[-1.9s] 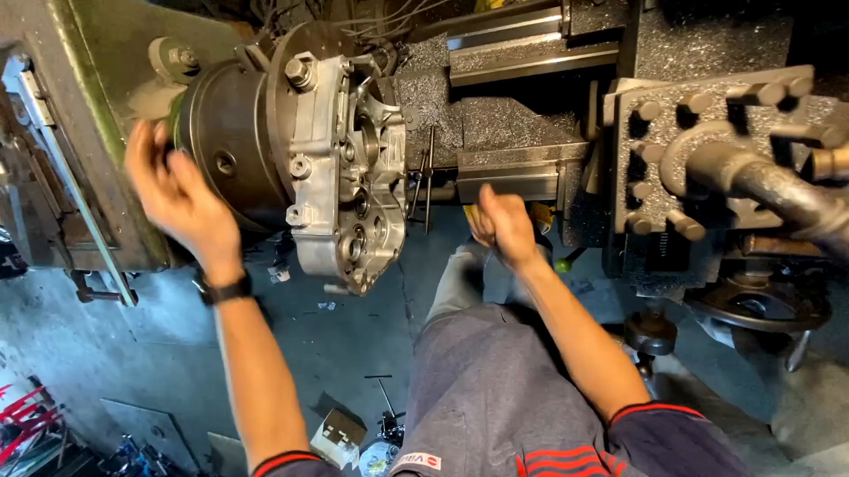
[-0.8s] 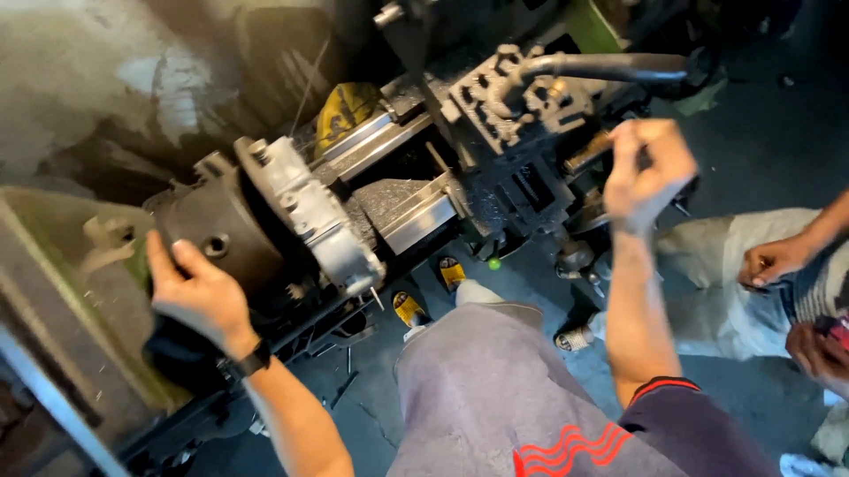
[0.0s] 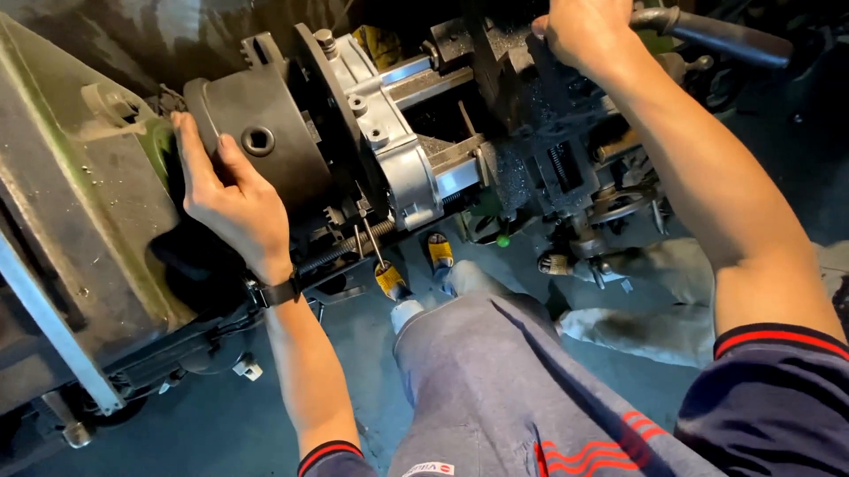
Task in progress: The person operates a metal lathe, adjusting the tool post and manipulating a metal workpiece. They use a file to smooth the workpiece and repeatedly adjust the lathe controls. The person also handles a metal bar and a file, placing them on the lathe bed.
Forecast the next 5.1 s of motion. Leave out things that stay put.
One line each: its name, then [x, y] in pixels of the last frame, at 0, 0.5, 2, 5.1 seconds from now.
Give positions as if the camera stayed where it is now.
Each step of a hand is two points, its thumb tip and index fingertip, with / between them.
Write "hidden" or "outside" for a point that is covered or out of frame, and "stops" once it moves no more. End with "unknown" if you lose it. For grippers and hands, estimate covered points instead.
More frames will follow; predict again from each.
steel T-handle wrench: hidden hidden [553, 222] outside
left hand: [221, 140]/[185, 119] [365, 286]/[368, 292] [498, 287]/[483, 265] outside
right hand: [538, 21]/[559, 25] [556, 76]/[553, 78] [565, 226]/[554, 217] outside

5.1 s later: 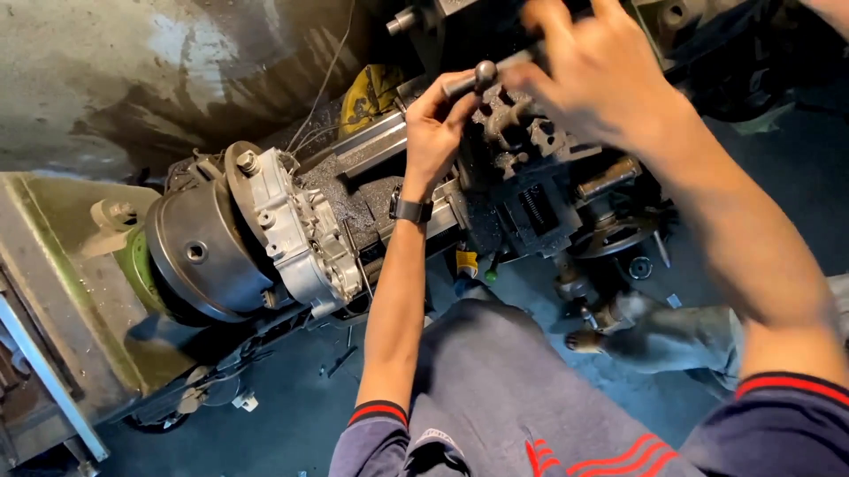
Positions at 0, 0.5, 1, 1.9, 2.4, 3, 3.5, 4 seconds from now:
steel T-handle wrench: [486, 76] [486, 76] [492, 43] [498, 59] [491, 70] [497, 62] [502, 66] [509, 60]
left hand: [477, 95]/[480, 77] [487, 99]/[490, 87] [487, 81]/[504, 57] [505, 93]/[504, 83] [508, 81]/[506, 63] [508, 83]/[498, 78] [501, 79]/[495, 78] [498, 89]/[505, 66]
right hand: [507, 77]/[529, 18] [493, 159]/[515, 112] [546, 84]/[556, 78] [409, 147]/[417, 102] [488, 169]/[512, 89] [514, 98]/[516, 89] [423, 163]/[431, 143] [493, 152]/[487, 123]

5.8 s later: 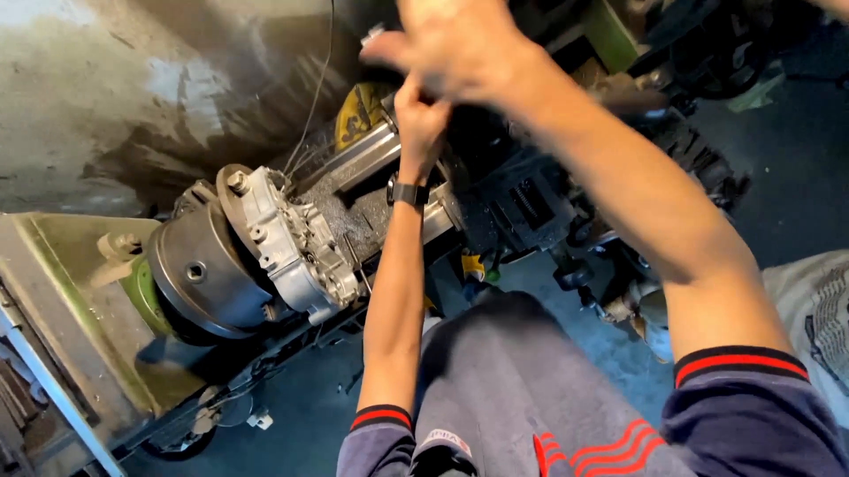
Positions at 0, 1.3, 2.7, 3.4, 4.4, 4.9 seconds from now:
left hand: [457, 86]/[447, 68] [447, 127]/[430, 130] [422, 154]/[410, 131] [397, 154]/[396, 149] [408, 248]/[405, 235] outside
right hand: [367, 44]/[400, 5] [676, 60]/[660, 85] [634, 67]/[624, 84] [571, 15]/[567, 11] [448, 128]/[418, 93] unknown

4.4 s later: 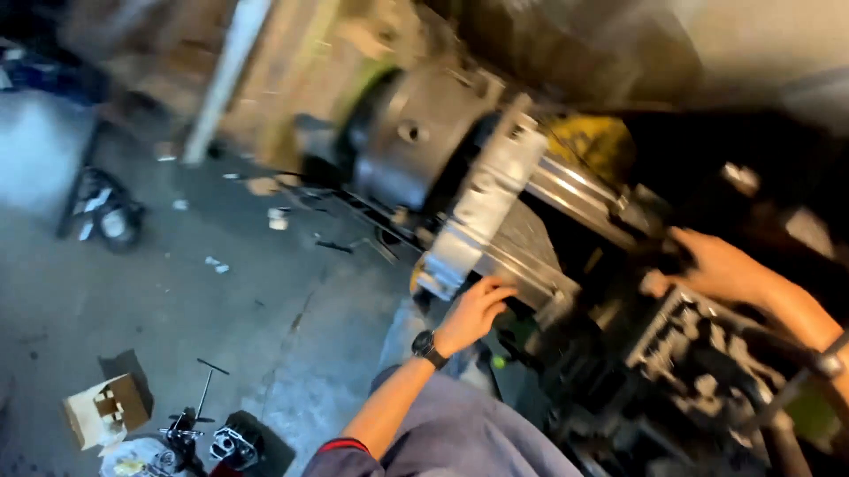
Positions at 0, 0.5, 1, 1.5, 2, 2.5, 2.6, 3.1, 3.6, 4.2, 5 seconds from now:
dark steel lathe cutting tool with tapered tip: hidden [154, 1] outside [28, 141] [230, 392] [262, 400] [260, 401] [239, 386] [243, 370] [237, 362] [216, 314]
left hand: [502, 305]/[514, 297] [150, 248]/[158, 260] [177, 26]/outside [10, 172]/[78, 179] [214, 385]/[243, 375] [233, 394]/[265, 380] [235, 390]/[262, 381] [233, 377]/[250, 364] [233, 365]/[250, 354] [219, 371]/[241, 356] [190, 314]/[211, 304]

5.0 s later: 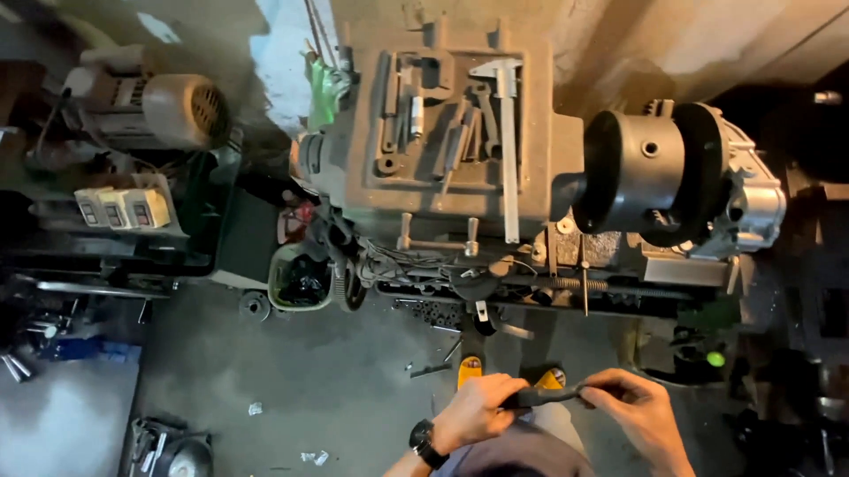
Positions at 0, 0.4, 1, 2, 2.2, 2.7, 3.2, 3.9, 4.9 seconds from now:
dark steel lathe cutting tool with tapered tip: [536, 396] [487, 400] [413, 370] [415, 387] [421, 392] [412, 405] [420, 391] [420, 396] [419, 401]
bunch of flat metal shims: [472, 135] [472, 135] [472, 135] [472, 135] [472, 135] [472, 135] [472, 135] [467, 143] [488, 124]
slim metal file: [455, 154] [455, 154] [455, 154] [428, 174] [436, 170] [469, 110] hidden hidden hidden
left hand: [509, 412]/[528, 389] [464, 420]/[475, 391] [423, 385]/[417, 377] [423, 403]/[414, 400] [427, 407]/[420, 402] [419, 422]/[409, 426] [428, 406]/[416, 407] [426, 411]/[417, 409] [425, 415]/[416, 406]
right hand: [586, 391]/[583, 388] [527, 392]/[531, 398] [577, 280]/[581, 275] [416, 152]/[424, 155] [422, 144]/[430, 147] [462, 109]/[466, 118] [511, 121]/[496, 132] [479, 127]/[471, 125] [474, 140]/[485, 130]

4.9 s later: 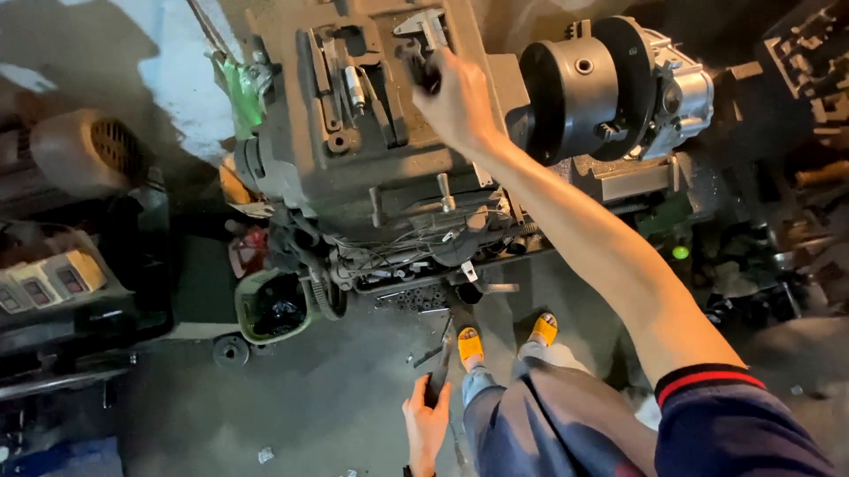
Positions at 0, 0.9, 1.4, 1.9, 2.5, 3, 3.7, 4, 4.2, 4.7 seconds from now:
dark steel lathe cutting tool with tapered tip: [438, 374] [579, 291] [717, 375] [748, 401] [724, 393] [711, 384] [686, 374] [693, 383] [702, 380] [701, 371]
bunch of flat metal shims: [422, 70] [664, 304] [746, 401] [761, 413] [756, 413] [748, 395] [729, 389] [736, 396] [735, 398] [730, 393]
left hand: [448, 385]/[437, 380] [611, 319]/[612, 302] [757, 387]/[750, 395] [799, 416]/[786, 428] [764, 407]/[761, 398] [750, 406]/[741, 409] [725, 390]/[721, 380] [726, 404]/[719, 404] [741, 401]/[733, 403] [734, 381]/[737, 389]
right hand: [413, 92]/[421, 77] [649, 320]/[650, 316] [717, 406]/[719, 402] [717, 427]/[717, 417] [722, 422]/[728, 411] [725, 400]/[736, 391] [736, 395]/[732, 386] [721, 386]/[715, 376] [724, 382]/[722, 372] [701, 402]/[698, 398]

